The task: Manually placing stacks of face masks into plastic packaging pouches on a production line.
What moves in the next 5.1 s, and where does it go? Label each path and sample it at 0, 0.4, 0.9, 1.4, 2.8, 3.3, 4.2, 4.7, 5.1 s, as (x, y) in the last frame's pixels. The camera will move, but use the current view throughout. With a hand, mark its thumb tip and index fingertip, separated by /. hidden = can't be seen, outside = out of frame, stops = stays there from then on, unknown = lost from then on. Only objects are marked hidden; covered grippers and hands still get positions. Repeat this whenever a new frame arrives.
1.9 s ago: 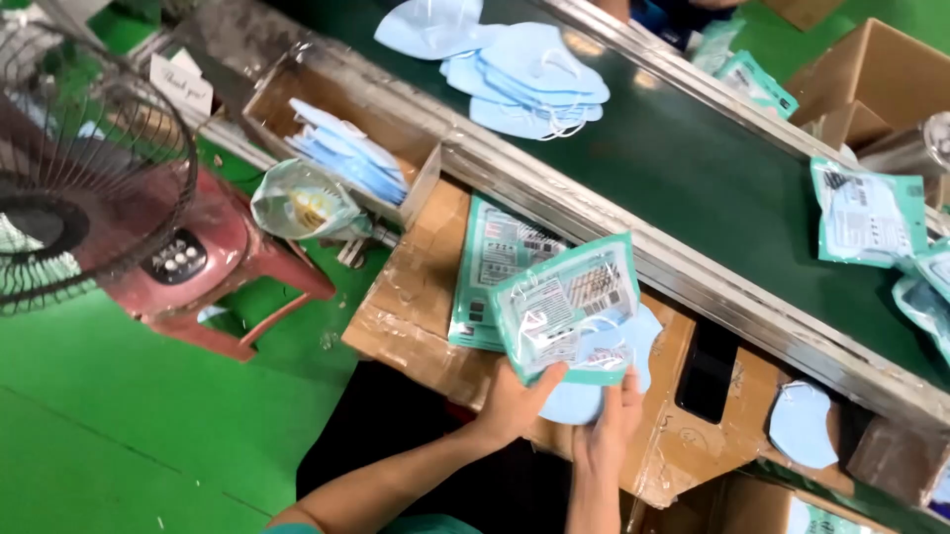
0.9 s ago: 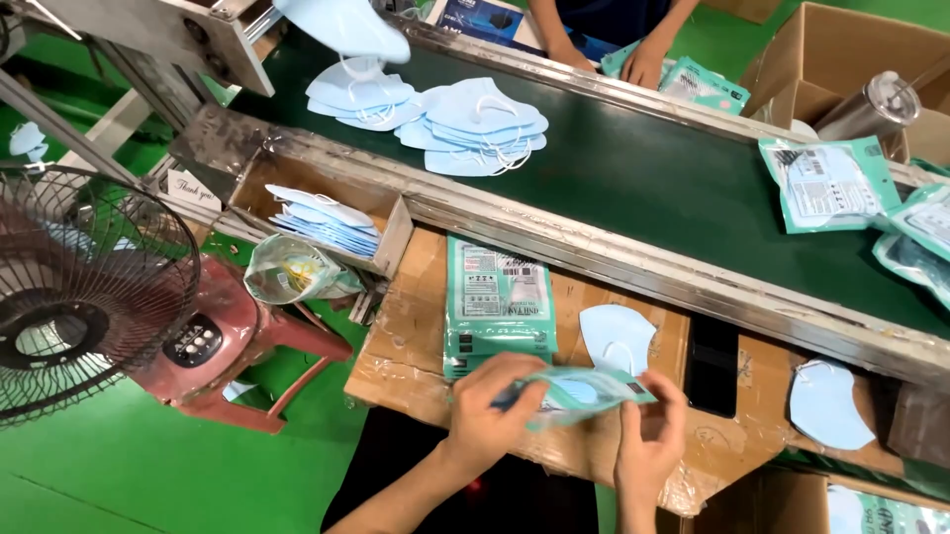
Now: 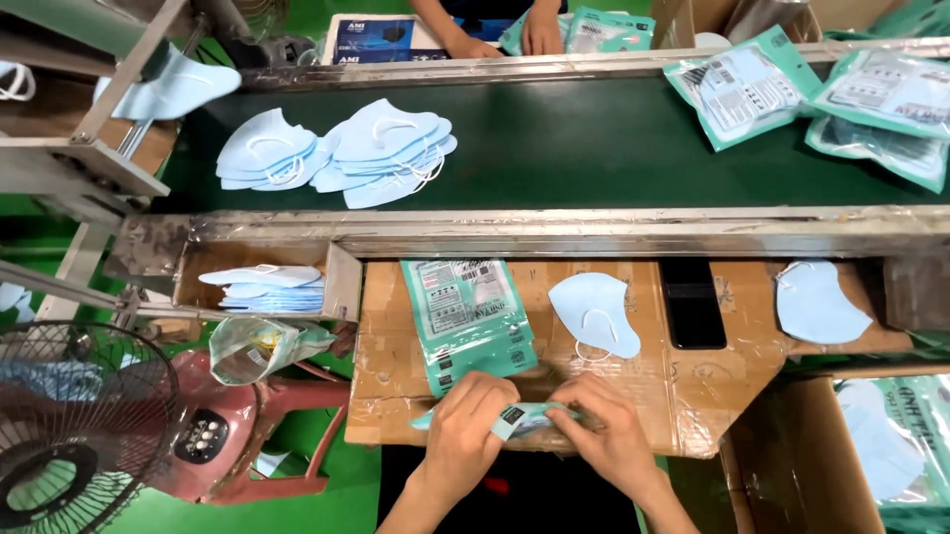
teal plastic mask pouch: (512, 420) (524, 417) (659, 231) (653, 102) stops
teal plastic mask pouch: (468, 319) (468, 319) (468, 319) (468, 319) (445, 293) (456, 308) (517, 313) (461, 373) (503, 391)
stack of blue face masks: (386, 151) (386, 151) (380, 160) (546, 254) (549, 335) (540, 381) (570, 322) hidden hidden
left hand: (511, 413)/(507, 400) (528, 413)/(530, 401) (429, 229)/(399, 162) (526, 288)/(534, 255) (464, 337)/(465, 319) (471, 344)/(465, 335) (536, 373)/(533, 350) (523, 385)/(518, 367) (485, 372)/(486, 365)
right hand: (551, 414)/(556, 404) (546, 417)/(546, 400) (687, 281)/(683, 282) (611, 333)/(645, 280) (558, 325)/(567, 306) (530, 361)/(539, 350) (569, 353)/(559, 348) (559, 383)/(562, 370) (604, 359)/(603, 352)

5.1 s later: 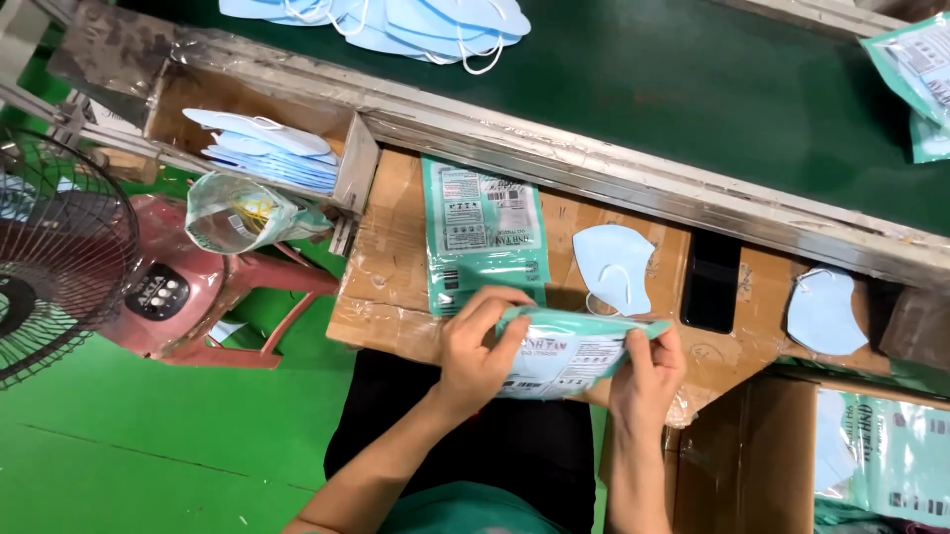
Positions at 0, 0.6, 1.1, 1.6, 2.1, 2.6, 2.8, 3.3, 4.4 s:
teal plastic mask pouch: (567, 353) (545, 353) (529, 361) (620, 258) (851, 156) stops
stack of blue face masks: (450, 27) (450, 27) (450, 27) (450, 27) (529, 44) (631, 326) (600, 331) (606, 334) (641, 322)
left hand: (523, 315)/(525, 308) (531, 340)/(533, 333) (557, 366)/(550, 350) (566, 197)/(553, 135) (506, 66)/(520, 43) (571, 347)/(582, 275) (567, 361)/(572, 283) (568, 354)/(556, 266) (495, 277)/(507, 264)
right hand: (633, 331)/(634, 324) (580, 359)/(587, 354) (562, 370)/(566, 364) (635, 286)/(641, 268) (614, 290)/(630, 266) (582, 351)/(703, 298) (584, 350)/(664, 298) (579, 363)/(637, 297) (659, 326)/(652, 312)

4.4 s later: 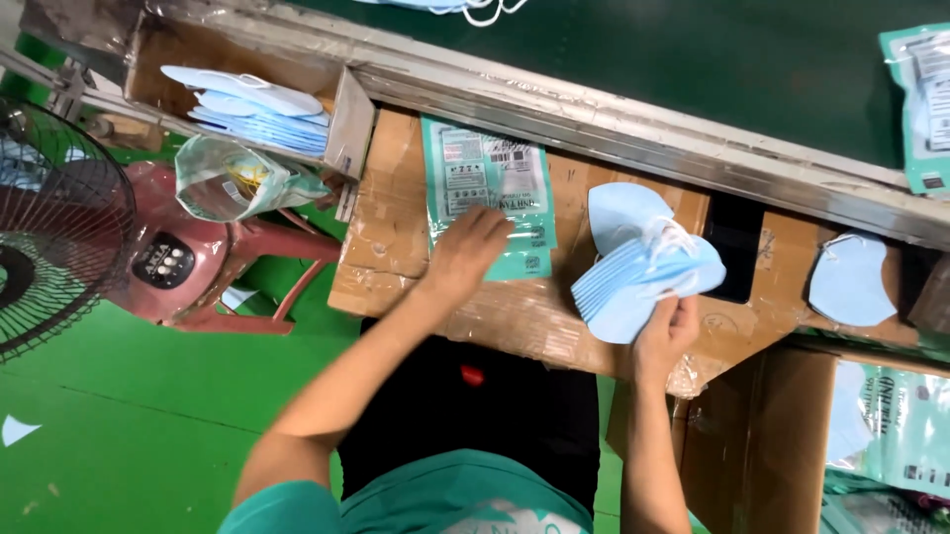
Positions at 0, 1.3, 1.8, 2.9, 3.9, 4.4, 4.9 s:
teal plastic mask pouch: (487, 193) (542, 203) (553, 201) (576, 332) (888, 142) stops
stack of blue face masks: (646, 282) (562, 271) (567, 222) hidden hidden hidden hidden
stack of blue face masks: (438, 4) (438, 4) (438, 4) (438, 4) (598, 1) (741, 260) (596, 293)
left hand: (497, 240)/(509, 226) (545, 278)/(538, 248) (557, 278)/(562, 260) (534, 293)/(531, 284) (589, 56)/(626, 3) (621, 278)/(657, 246) (574, 330)/(576, 249)
right hand: (669, 289)/(662, 274) (580, 261)/(602, 243) (595, 274)/(588, 258) (655, 302)/(655, 299) (712, 246)/(783, 210) (703, 297)/(793, 276) (575, 321)/(676, 258)

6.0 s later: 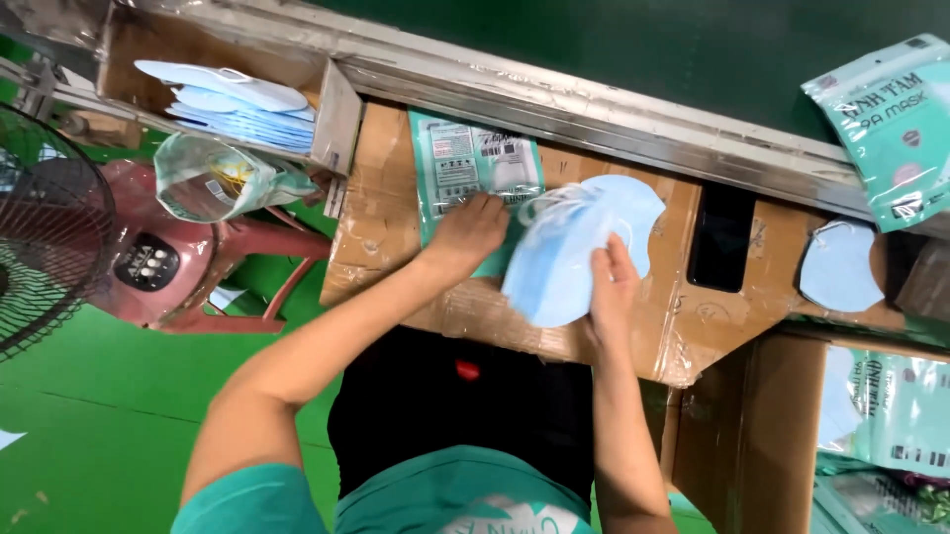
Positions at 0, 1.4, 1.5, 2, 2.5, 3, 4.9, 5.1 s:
teal plastic mask pouch: (475, 181) (542, 203) (582, 227) (596, 329) (738, 447) (624, 384) hidden hidden
stack of blue face masks: (564, 260) (564, 271) (584, 241) hidden hidden hidden hidden hidden
left hand: (485, 225)/(496, 209) (534, 277)/(523, 256) (559, 309)/(559, 290) (511, 281)/(522, 255) unknown
right hand: (598, 250)/(597, 228) (565, 300)/(563, 286) (577, 301)/(576, 295) (610, 361)/(624, 344) (697, 371)/(695, 366) (653, 363)/(656, 361) outside unknown

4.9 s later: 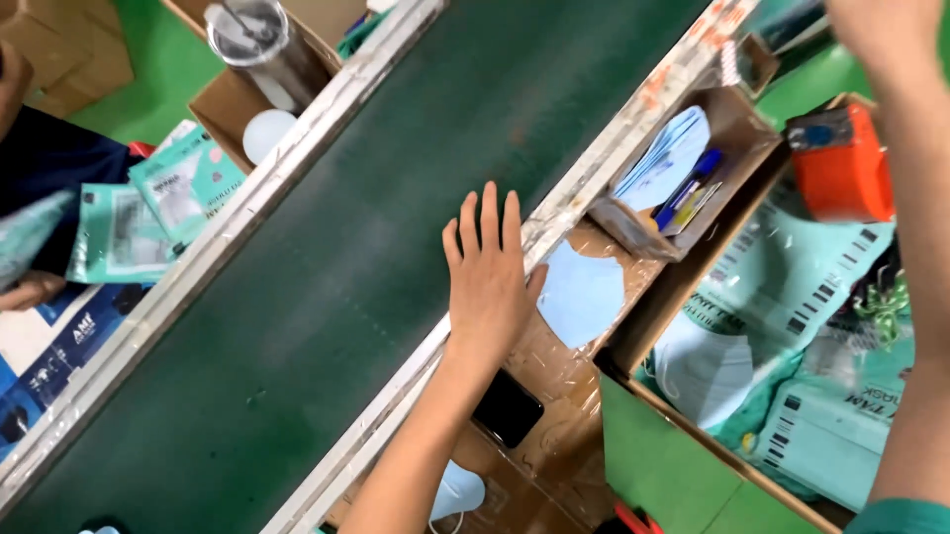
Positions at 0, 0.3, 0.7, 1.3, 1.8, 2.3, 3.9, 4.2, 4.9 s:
large taped cardboard box: hidden hidden (902, 27) (851, 16) (882, 30) hidden hidden hidden outside
left hand: (542, 269)/(508, 197) (547, 264)/(512, 197) (555, 281)/(525, 211) (547, 277)/(519, 212) (551, 272)/(521, 208) (539, 259)/(503, 196) (535, 271)/(517, 197) (527, 262)/(513, 197) (547, 298)/(543, 236)

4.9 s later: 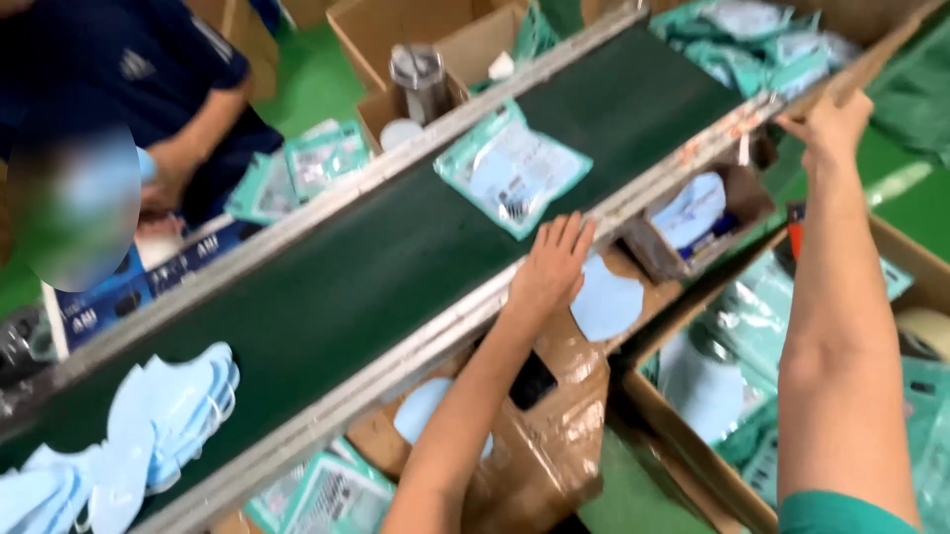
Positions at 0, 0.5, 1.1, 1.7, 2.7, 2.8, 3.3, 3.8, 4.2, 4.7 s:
teal plastic mask pouch: (338, 498) (338, 498) (338, 498) (338, 498) (338, 498) (338, 498) (338, 498) (338, 498) (338, 498) outside
stack of blue face masks: (163, 423) (163, 423) (160, 395) (373, 463) (458, 486) (465, 492) (455, 513) (465, 517) (466, 505) (498, 487)
large taped cardboard box: (846, 44) (402, 439) (402, 439) (402, 439) (402, 439) (402, 439) (402, 439) (402, 439) hidden hidden
left hand: (576, 275)/(587, 218) (509, 320)/(506, 290) (204, 438)/(108, 418) (364, 518)/(372, 504) outside/(366, 525) outside/(361, 525) outside/(381, 521) outside/(410, 507) outside/(396, 517) outside
right hand: (822, 88)/(812, 88) (614, 352)/(594, 336) outside outside/(387, 499) (458, 532)/(455, 504) outside/(455, 521) outside/(428, 502) outside/(440, 485) outside/(460, 494) (491, 515)/(493, 491)

